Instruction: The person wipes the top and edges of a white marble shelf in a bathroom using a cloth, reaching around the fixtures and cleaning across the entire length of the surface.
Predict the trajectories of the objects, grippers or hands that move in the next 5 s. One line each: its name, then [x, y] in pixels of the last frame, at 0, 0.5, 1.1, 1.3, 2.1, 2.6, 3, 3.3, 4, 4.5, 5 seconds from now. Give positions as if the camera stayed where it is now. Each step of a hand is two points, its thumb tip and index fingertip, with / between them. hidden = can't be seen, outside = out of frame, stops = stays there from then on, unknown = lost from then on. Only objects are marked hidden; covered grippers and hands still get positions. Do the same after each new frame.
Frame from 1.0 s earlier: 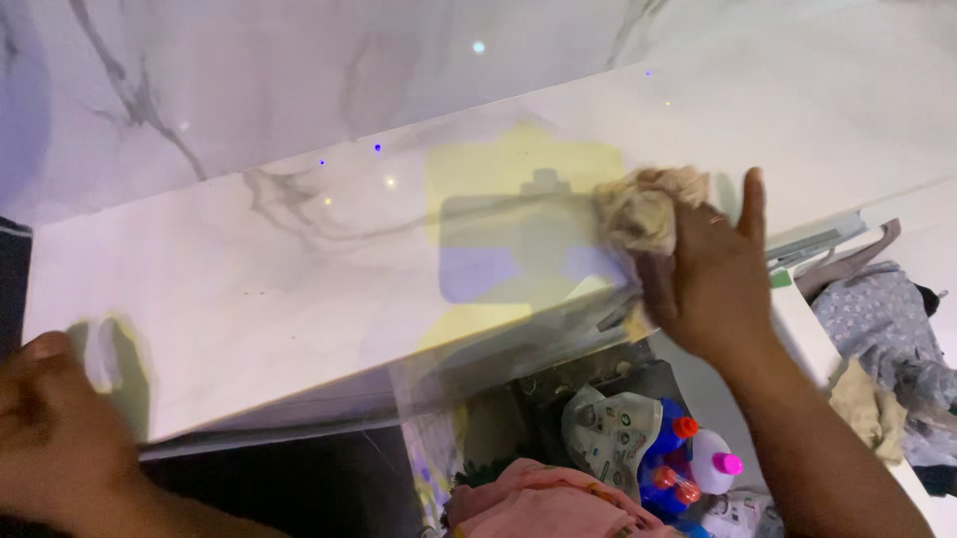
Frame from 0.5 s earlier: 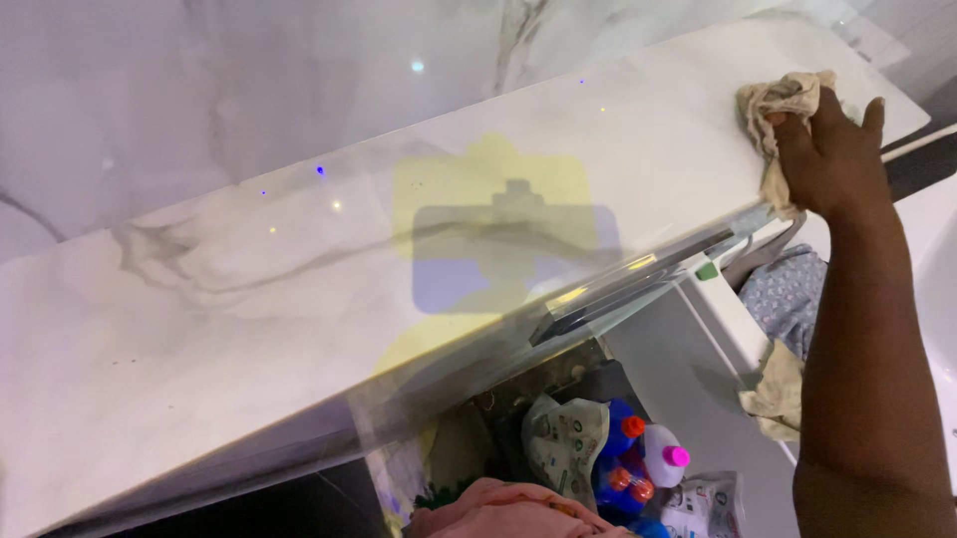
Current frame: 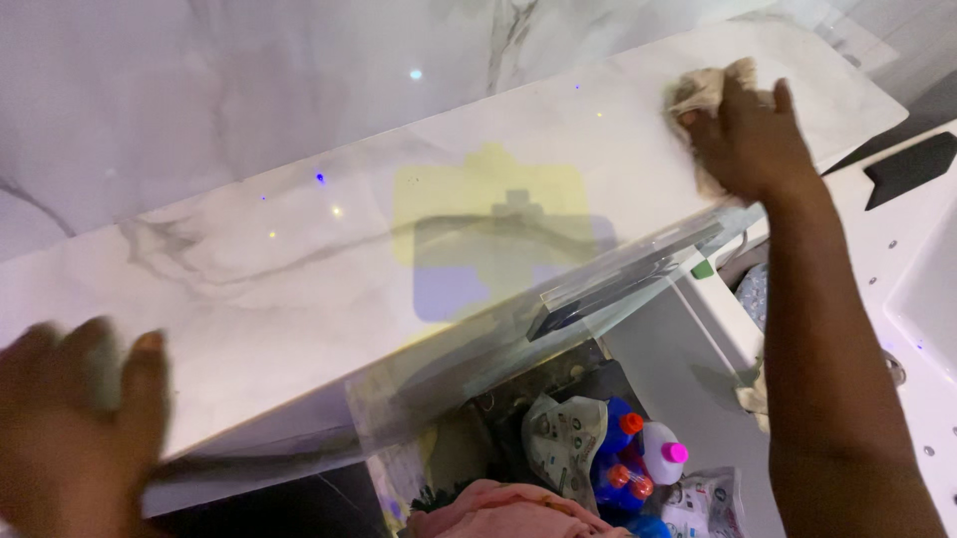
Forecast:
crumpled beige cleaning cloth: [709, 102] [557, 166] [802, 98] [791, 83] [673, 69] [575, 129] [452, 202] [440, 226] [604, 163] [237, 359] [491, 238]
right hand: [694, 111]/[716, 81] [553, 198]/[554, 156] [801, 85]/[825, 61] [788, 78]/[821, 48] [657, 72]/[664, 50] [572, 164]/[565, 98] [452, 262]/[424, 180] [443, 294]/[415, 207] [595, 185]/[610, 126] [247, 423]/[207, 341] [486, 263]/[493, 215]

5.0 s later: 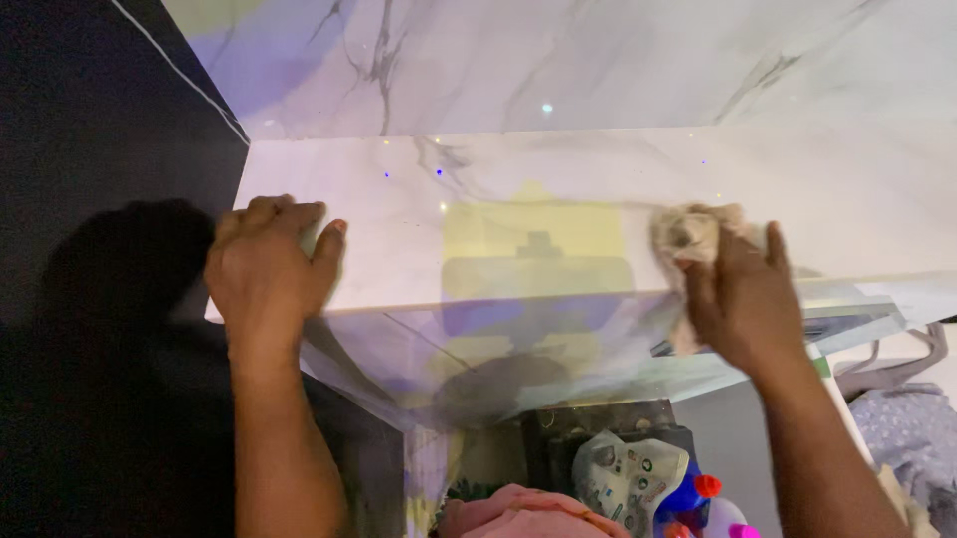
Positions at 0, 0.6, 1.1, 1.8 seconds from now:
crumpled beige cleaning cloth: [694, 244] [603, 176] [347, 177] [264, 227]
left hand: [339, 227]/[314, 206] [278, 218]/[251, 212] [218, 270]/[193, 216] [227, 304]/[151, 234]
right hand: [686, 261]/[699, 227] [586, 191]/[597, 139] [354, 216]/[323, 163] [281, 267]/[236, 211]

